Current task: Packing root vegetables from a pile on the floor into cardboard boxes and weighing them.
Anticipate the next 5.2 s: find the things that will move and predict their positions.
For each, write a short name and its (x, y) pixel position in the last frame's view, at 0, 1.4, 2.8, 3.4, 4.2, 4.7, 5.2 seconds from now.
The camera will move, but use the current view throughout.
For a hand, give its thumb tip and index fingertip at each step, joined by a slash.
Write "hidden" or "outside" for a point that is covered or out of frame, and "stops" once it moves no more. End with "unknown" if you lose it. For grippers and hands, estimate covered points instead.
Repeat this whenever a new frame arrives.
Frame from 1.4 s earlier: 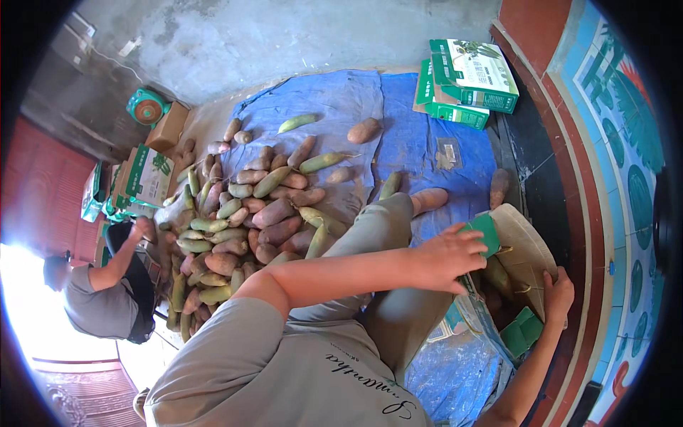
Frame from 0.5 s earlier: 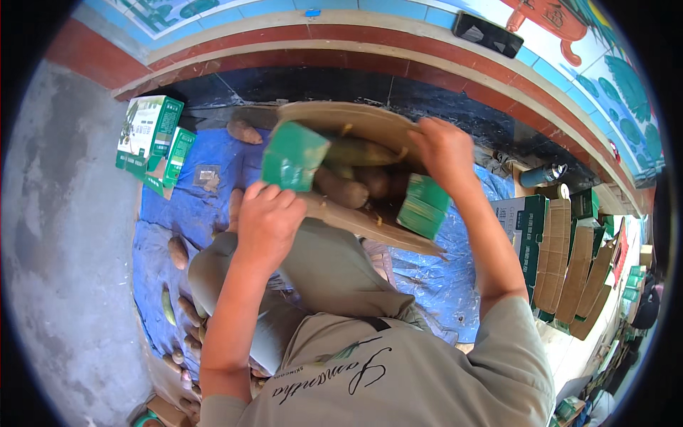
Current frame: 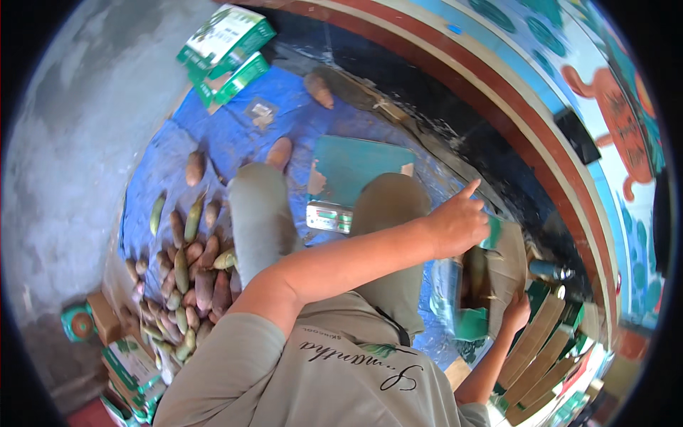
green and white cardboard box filled with radishes: (480, 283) (522, 265) stops
green and white cardboard box with yellow handle: (226, 41) (226, 41) (226, 41) (226, 41) (233, 48) (221, 52) (233, 83)
left hand: (474, 235)/(467, 236) (258, 253)/(249, 248) (243, 216)/(238, 213) (221, 109)/(214, 110) (203, 73)/(203, 76) (174, 89)/(176, 87) (194, 157)/(194, 155)
right hand: (523, 294)/(527, 297) (447, 155)/(449, 153) (357, 165)/(358, 151) (351, 178)/(355, 159) stops

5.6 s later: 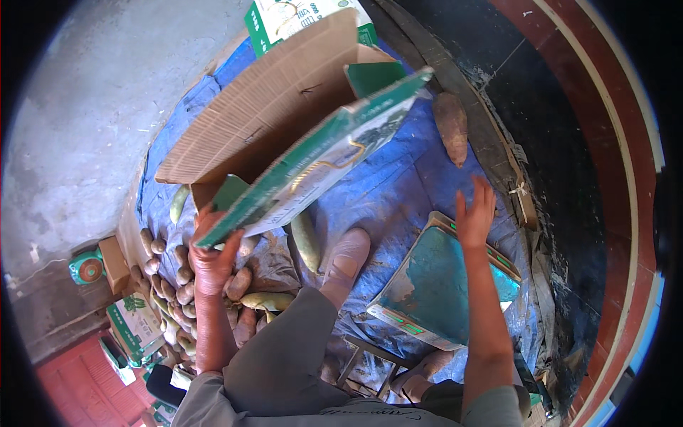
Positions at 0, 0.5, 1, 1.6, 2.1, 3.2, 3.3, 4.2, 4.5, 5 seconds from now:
green and white cardboard box with yellow handle: (299, 149) (295, 154) (285, 159) (494, 288) (505, 370) (498, 358) (494, 371) (481, 364) (480, 359) (467, 356)
large long brown radish: (451, 128) (454, 134) (505, 225) outside hidden outside (512, 426) (483, 396) (486, 359) hidden
left hand: (241, 234)/(234, 218) (268, 240)/(267, 226) (264, 220)/(263, 208) (368, 352)/(378, 348) (420, 382)/(436, 391) (390, 364)/(426, 357) (395, 382)/(428, 375) (429, 390)/(433, 389) (434, 390)/(434, 388) (433, 396)/(436, 392)
right hand: (462, 195)/(476, 177) (455, 149)/(467, 145) (534, 233)/(518, 234) outside/(577, 387) unknown

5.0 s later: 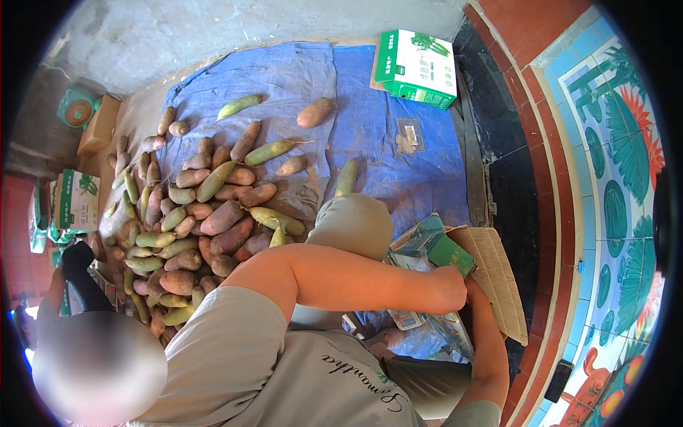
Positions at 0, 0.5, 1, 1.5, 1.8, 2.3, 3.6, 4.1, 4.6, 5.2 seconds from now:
green and white cardboard box filled with radishes: outside outside outside (440, 416) (426, 410) (420, 415) outside outside hidden hidden
green and white cardboard box with yellow handle: (454, 290) (464, 290) (483, 301) (480, 303) (480, 304) (483, 302) (467, 301) (464, 289) (468, 289) (470, 286)
left hand: (439, 303)/(440, 301) (440, 297)/(441, 297) (443, 288)/(454, 287) (445, 283)/(455, 280) (446, 284)/(456, 282) (446, 286)/(451, 283) (434, 289)/(435, 287) (429, 287)/(437, 288) (432, 290)/(439, 287) (390, 235)/(403, 222)
right hand: (442, 274)/(443, 268) (486, 307)/(490, 293) (483, 408)/(485, 402) (449, 421)/(459, 426) outside outside (497, 345)/(510, 341) (488, 327)/(510, 317) (501, 325)/(516, 316) (505, 317)/(511, 310)

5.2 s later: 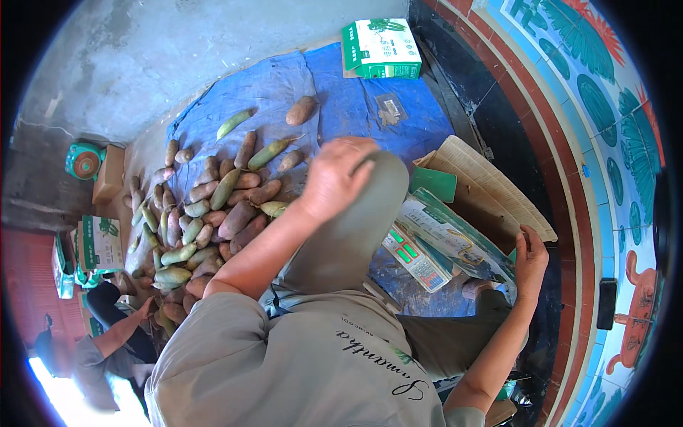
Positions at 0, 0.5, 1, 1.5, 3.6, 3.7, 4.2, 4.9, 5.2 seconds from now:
pale green radish: hidden (290, 248) (290, 248) (289, 250) (489, 227) (487, 229) (479, 225) hidden hidden
left hand: (370, 168)/(376, 151) (295, 218)/(291, 207) (297, 234)/(302, 223) (293, 236)/(289, 230) (482, 218)/(460, 202) (482, 222)/(458, 209) (470, 219)/(469, 204) (300, 165)/(298, 160) (283, 227)/(279, 220)
right hand: (522, 235)/(526, 227) (504, 232)/(505, 227) (508, 231)/(507, 227) (508, 230)/(506, 225) (470, 246)/(473, 238) (471, 246)/(474, 239) (476, 242)/(478, 235) (483, 241)/(484, 231) (487, 239)/(490, 228)

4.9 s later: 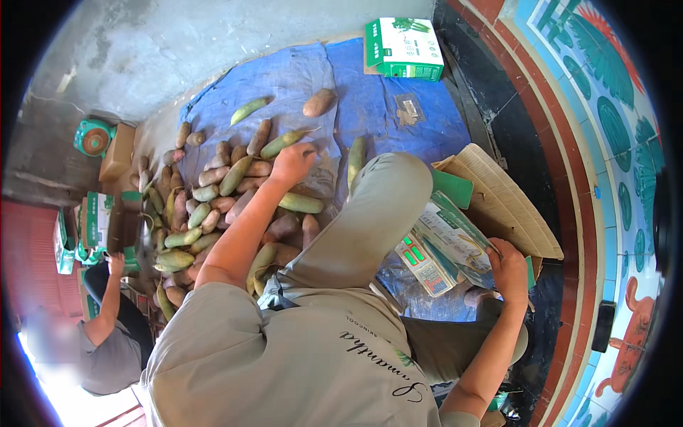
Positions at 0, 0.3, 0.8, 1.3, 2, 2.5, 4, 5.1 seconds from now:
long green radish: (261, 267) (261, 267) hidden hidden (298, 214) (302, 214) (334, 140) (490, 205)
left hand: (316, 158)/(314, 152) (292, 218)/(288, 211) (279, 261)/(275, 247) (274, 272)/(272, 256) (296, 212)/(288, 189) (302, 218)/(295, 197) (329, 141)/(326, 140) (495, 205)/(496, 190)
right hand: (493, 252)/(494, 242) (496, 250)/(501, 239) (499, 250)/(507, 235) (496, 249)/(504, 235) (489, 254)/(494, 242) stops

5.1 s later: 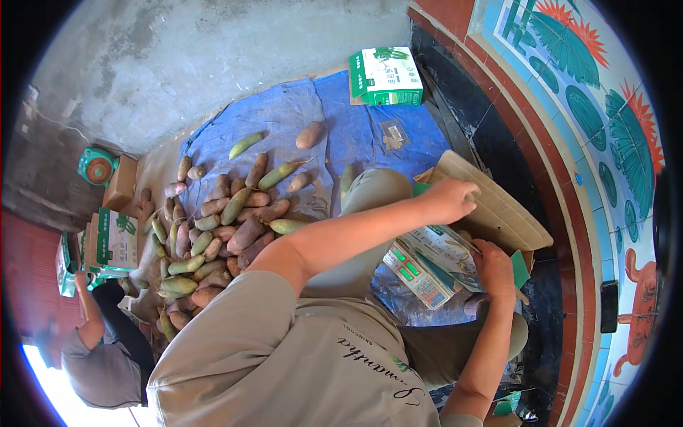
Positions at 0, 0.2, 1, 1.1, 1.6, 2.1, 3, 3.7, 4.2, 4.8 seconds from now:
thick brown radish: (286, 274) (286, 274) (286, 274) (286, 274) (286, 274) (286, 274) (286, 274) (294, 271) (293, 178) (468, 199)
left hand: (475, 207)/(475, 194) (426, 166)/(428, 159) (293, 263)/(291, 255) (296, 276)/(294, 267) (282, 289)/(278, 275) (286, 292)/(280, 273) (285, 302)/(285, 278) (299, 291)/(291, 272) (303, 190)/(285, 178) (450, 206)/(445, 170)
right hand: (476, 254)/(478, 244) (479, 255)/(480, 244) (486, 252)/(489, 237) (488, 252)/(491, 237) (489, 248)/(494, 234) (491, 248)/(495, 236) (488, 248)/(494, 236) (484, 248)/(488, 237) (476, 260)/(476, 249) (461, 272)/(466, 252)

